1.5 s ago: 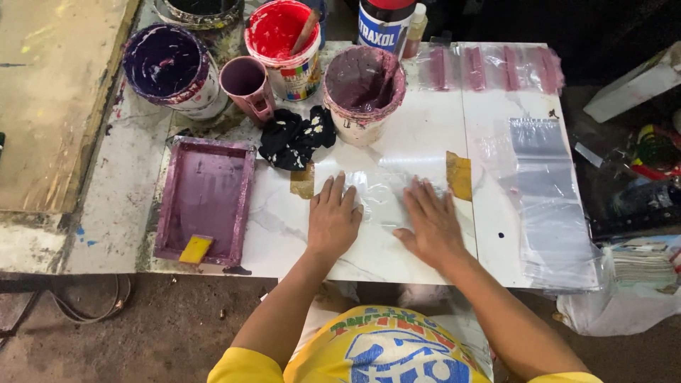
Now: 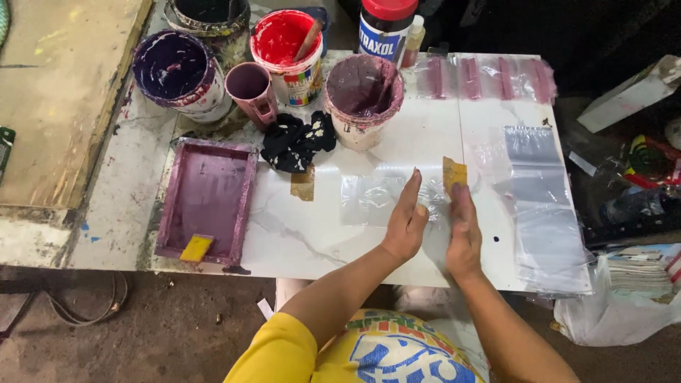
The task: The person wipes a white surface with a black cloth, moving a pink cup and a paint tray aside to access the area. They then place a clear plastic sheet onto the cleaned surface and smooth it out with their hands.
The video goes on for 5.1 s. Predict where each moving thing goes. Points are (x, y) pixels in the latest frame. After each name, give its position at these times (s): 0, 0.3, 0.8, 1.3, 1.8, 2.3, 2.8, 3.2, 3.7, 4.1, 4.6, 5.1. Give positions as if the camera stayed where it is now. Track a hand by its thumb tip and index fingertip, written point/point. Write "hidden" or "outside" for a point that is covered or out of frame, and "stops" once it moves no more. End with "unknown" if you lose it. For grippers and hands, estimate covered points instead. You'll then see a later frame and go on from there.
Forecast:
left hand: (421, 207)/(419, 175) (437, 199)/(432, 169) (421, 194)/(412, 165) (393, 183)/(386, 155) (394, 204)/(385, 173) (403, 208)/(390, 175) (411, 208)/(393, 174) (432, 219)/(418, 180) (396, 203)/(379, 173) (325, 191)/(329, 160) (361, 207)/(354, 173) (412, 211)/(401, 173)
right hand: (467, 221)/(467, 186) (458, 232)/(475, 188) (446, 221)/(462, 185) (445, 220)/(457, 185) (443, 220)/(455, 185) (441, 221)/(454, 184) (443, 219)/(454, 185) (447, 220)/(455, 183) (439, 223)/(452, 184) stops

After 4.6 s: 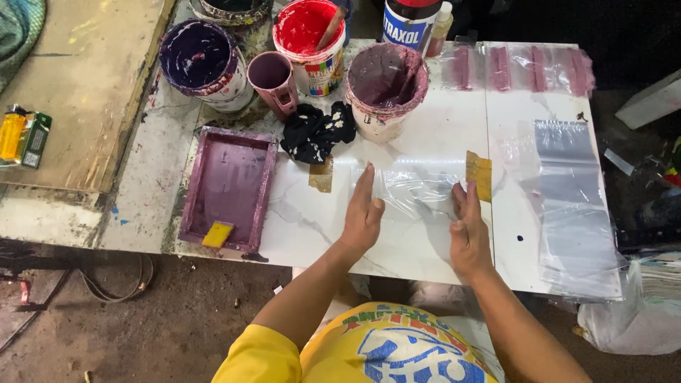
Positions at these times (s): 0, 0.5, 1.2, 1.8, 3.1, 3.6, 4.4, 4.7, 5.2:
left hand: (377, 202)/(371, 167) (429, 208)/(420, 168) (414, 201)/(397, 160) (443, 244)/(415, 188) (430, 205)/(403, 176) (444, 215)/(425, 185) (452, 224)/(443, 194) (453, 226)/(443, 195) (471, 236)/(454, 197)
right hand: (457, 218)/(471, 181) (460, 221)/(471, 182) (462, 223)/(472, 182) (460, 217)/(470, 179) (465, 222)/(474, 180) (476, 222)/(483, 184) (458, 202)/(467, 176) (463, 199)/(471, 173) (474, 197)/(477, 170)

